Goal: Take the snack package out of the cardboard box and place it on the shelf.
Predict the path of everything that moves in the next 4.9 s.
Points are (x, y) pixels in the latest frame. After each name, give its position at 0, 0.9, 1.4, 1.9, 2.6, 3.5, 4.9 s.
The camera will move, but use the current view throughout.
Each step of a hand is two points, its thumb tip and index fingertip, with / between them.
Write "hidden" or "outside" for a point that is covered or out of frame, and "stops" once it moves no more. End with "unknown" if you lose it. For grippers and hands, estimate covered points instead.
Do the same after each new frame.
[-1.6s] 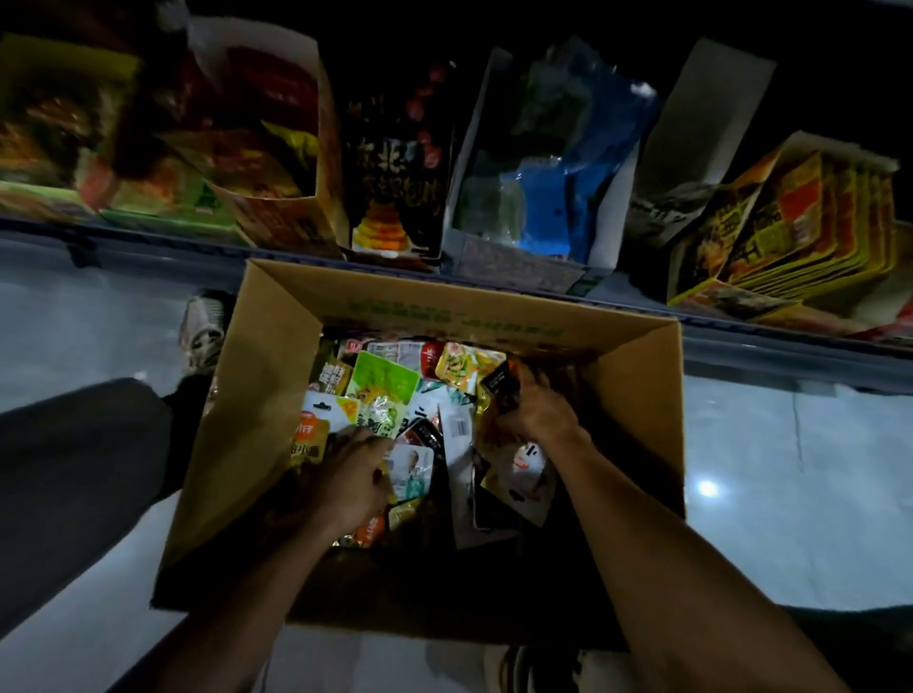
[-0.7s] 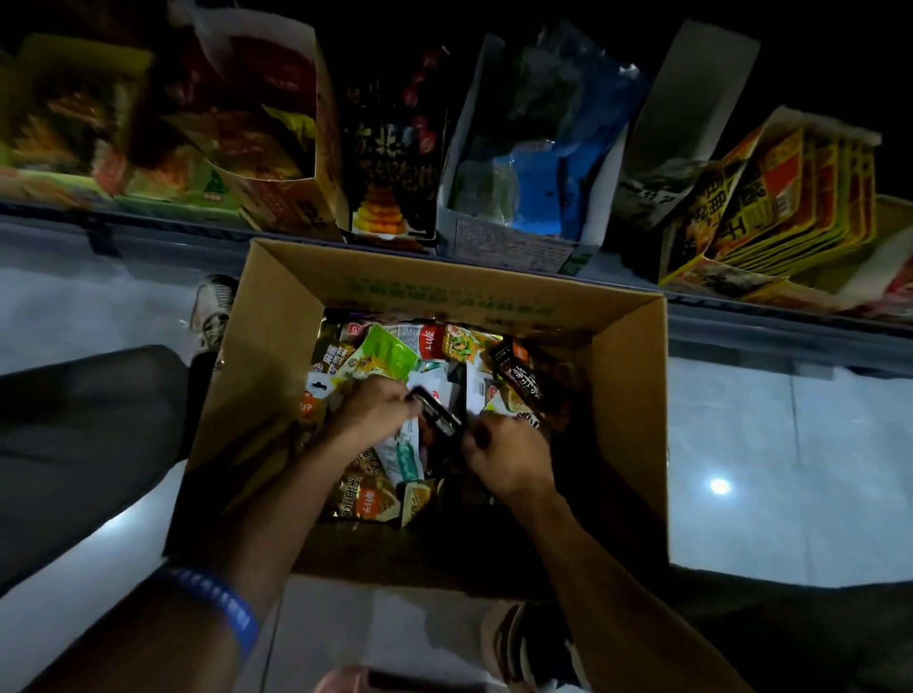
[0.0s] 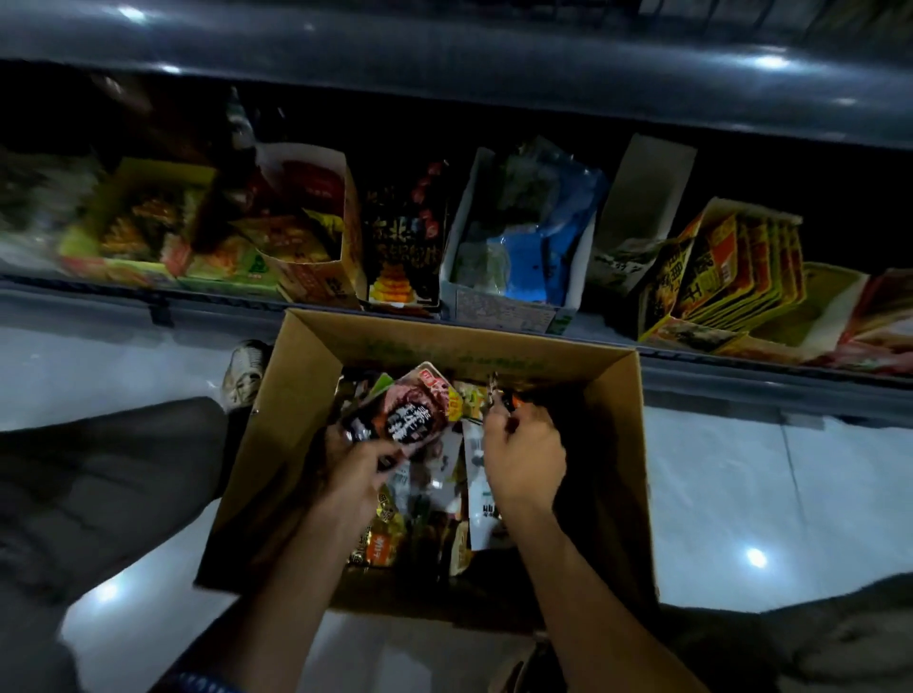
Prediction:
black and pink snack packets: (409, 412) (427, 455) (464, 471) (413, 464) (426, 406) hidden outside
black and pink snack packet: (522, 402) (522, 402) (522, 402) (518, 414) (501, 311) outside outside
left hand: (408, 452)/(386, 424) (431, 471)/(423, 447) (460, 467)/(464, 452) (420, 452)/(404, 445) (429, 307)/(461, 295) outside outside
right hand: (495, 411)/(505, 424) (436, 453)/(425, 394) (491, 423)/(497, 442) (506, 460)/(520, 438) (524, 273)/(560, 291) unknown

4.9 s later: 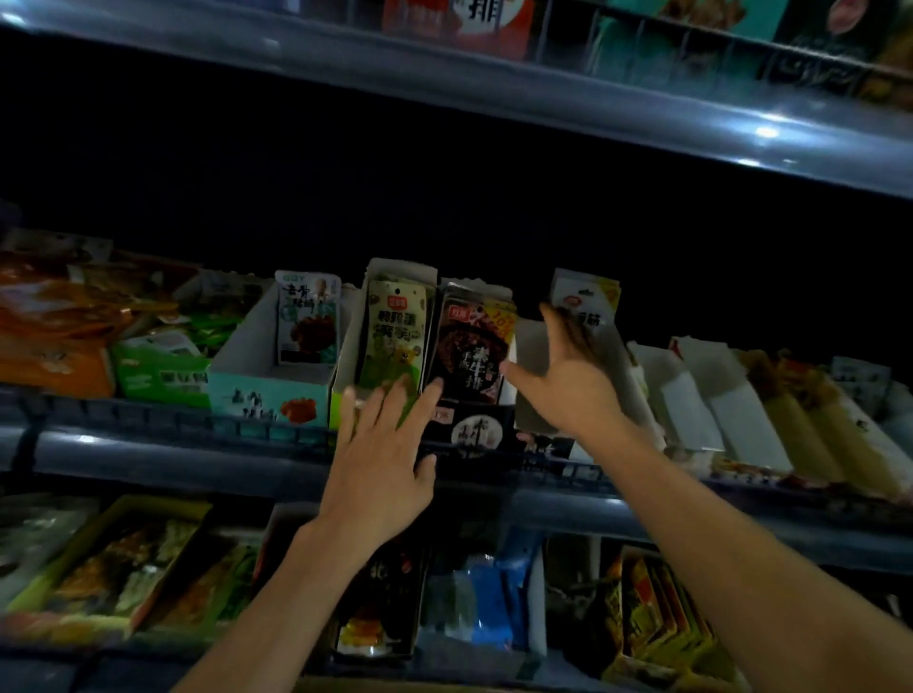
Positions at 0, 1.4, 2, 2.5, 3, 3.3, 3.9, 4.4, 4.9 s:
white spicy strip packet: hidden outside outside outside outside (458, 682) outside outside outside
left hand: (435, 446)/(433, 372) outside outside (398, 662)/(402, 664) outside outside/(458, 652) outside outside outside
right hand: (502, 362)/(544, 302) outside outside outside (510, 692)/outside outside/(488, 666) outside outside outside

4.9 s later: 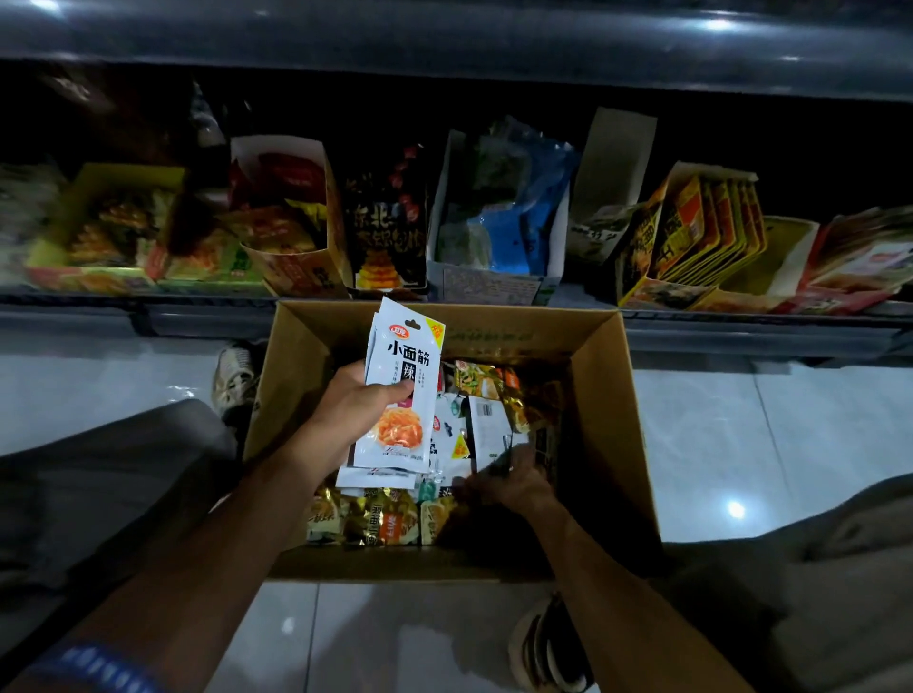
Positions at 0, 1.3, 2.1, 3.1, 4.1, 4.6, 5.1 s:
white spicy strip packet: (379, 421) (403, 382) (376, 422) hidden hidden hidden hidden
white spicy strip packet: (399, 386) (420, 336) hidden hidden hidden hidden hidden
white spicy strip packet: (496, 464) (636, 401) (394, 387) (451, 308) hidden hidden hidden
white spicy strip packets: hidden hidden (513, 448) (522, 328) (473, 21) hidden outside
left hand: (412, 385)/(410, 366) (433, 334)/(452, 332) (411, 367)/(419, 351) (505, 283)/(517, 293) outside outside outside
right hand: (457, 483)/(507, 452) (641, 313)/(651, 319) (506, 480)/(517, 484) (596, 249)/(568, 239) (471, 40)/outside outside outside

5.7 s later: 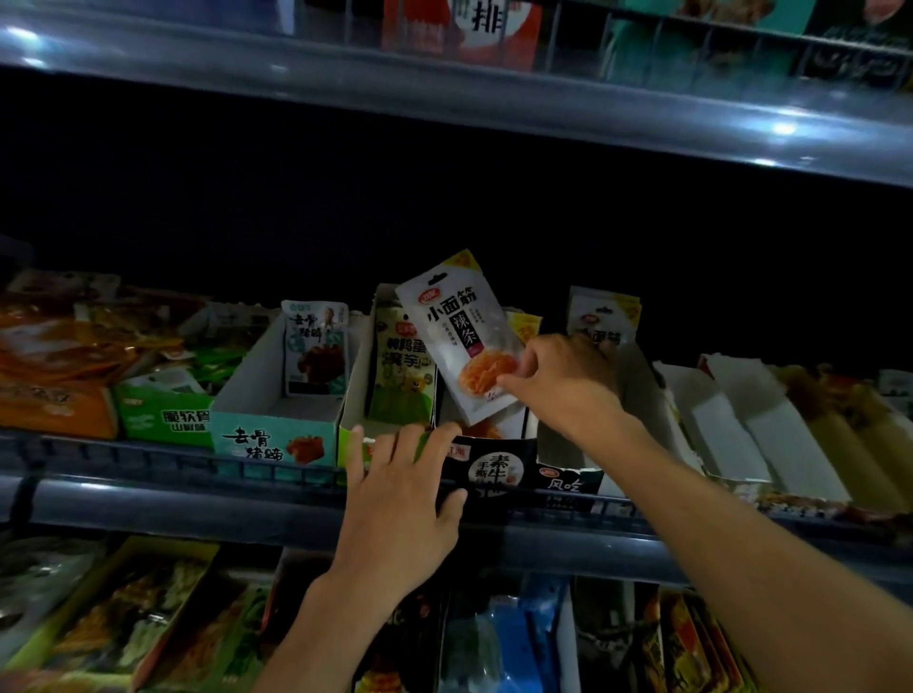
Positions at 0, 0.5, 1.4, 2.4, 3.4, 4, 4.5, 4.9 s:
white spicy strip packets: (465, 337) (492, 365) stops
left hand: (463, 486)/(453, 422) (459, 498)/(451, 430) (465, 485)/(461, 425) outside outside outside outside outside
right hand: (493, 374)/(523, 380) (449, 415)/(480, 435) (505, 342)/(510, 279) outside outside outside outside outside

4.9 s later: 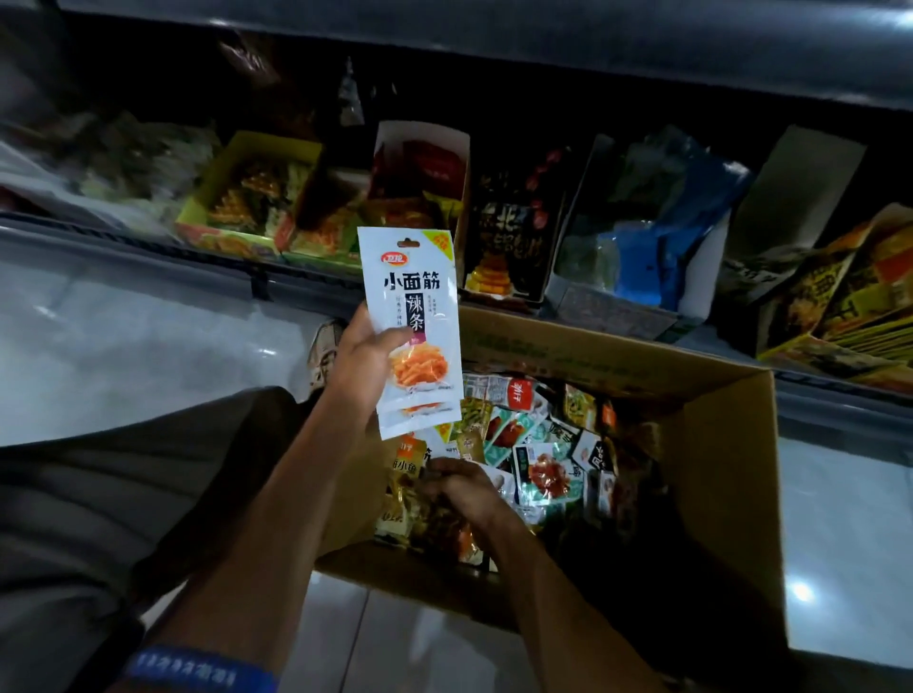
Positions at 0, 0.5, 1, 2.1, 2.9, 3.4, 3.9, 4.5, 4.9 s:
white spicy strip packet: (414, 357) (477, 341) (555, 321) hidden hidden hidden hidden hidden hidden
white spicy strip packet: (412, 317) (499, 298) (587, 314) hidden hidden hidden hidden hidden hidden
white spicy strip packets: (445, 450) (610, 354) (686, 303) outside outside outside outside outside outside
left hand: (410, 334)/(406, 301) (501, 307)/(513, 245) (596, 268)/(631, 272) (838, 5)/outside outside outside outside outside outside
right hand: (430, 487)/(426, 465) (640, 349)/(625, 334) (675, 313)/(694, 237) (798, 228)/(730, 169) outside outside outside outside outside

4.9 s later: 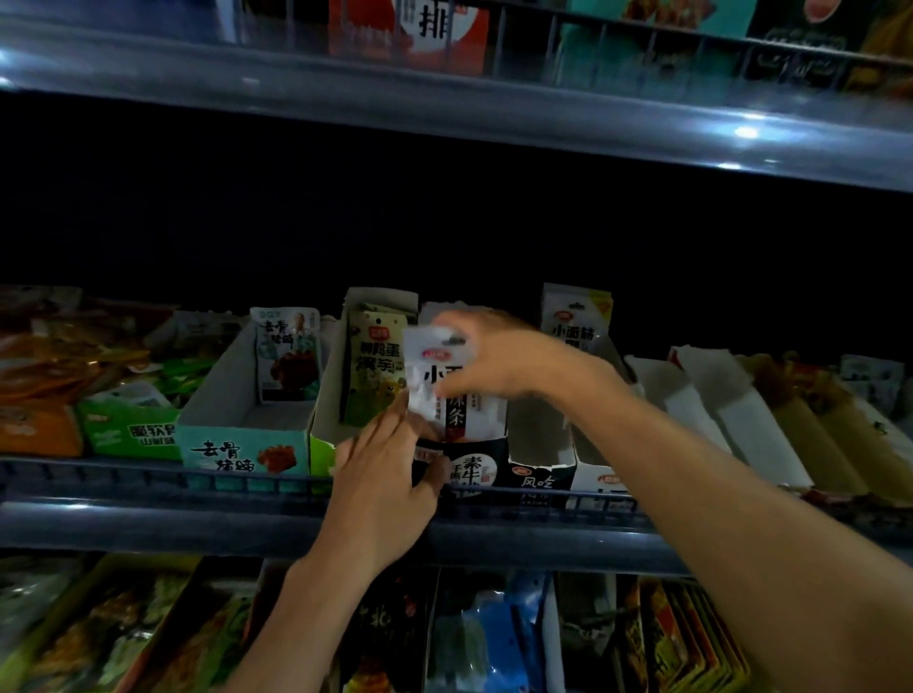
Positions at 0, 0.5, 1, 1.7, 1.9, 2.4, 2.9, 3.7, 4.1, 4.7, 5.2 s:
black and pink snack packet: hidden hidden hidden hidden (463, 290) (454, 283) (478, 314) (539, 390) (602, 409) (606, 341) (468, 309)
white spicy strip packets: (456, 383) (461, 384) (461, 384) (461, 384) (461, 384) (461, 384) (461, 384) (461, 384) (475, 406) (474, 412) (467, 415)
left hand: (451, 452)/(447, 420) (449, 458)/(441, 442) (454, 450)/(438, 438) (455, 454)/(441, 437) (457, 450)/(443, 427) (449, 457)/(445, 426) (457, 452)/(447, 423) (440, 390)/(420, 347) (526, 377)/(483, 354) (473, 416)/(464, 381) (449, 416)/(457, 381)
right hand: (438, 380)/(434, 303) (502, 319)/(508, 293) (466, 321)/(466, 297) (485, 300)/(485, 284) (497, 292)/(496, 274) (465, 292)/(471, 276) (486, 341)/(476, 343) (614, 450)/(609, 458) (643, 438)/(633, 440) (677, 355)/(653, 361) (496, 264)/(496, 268)

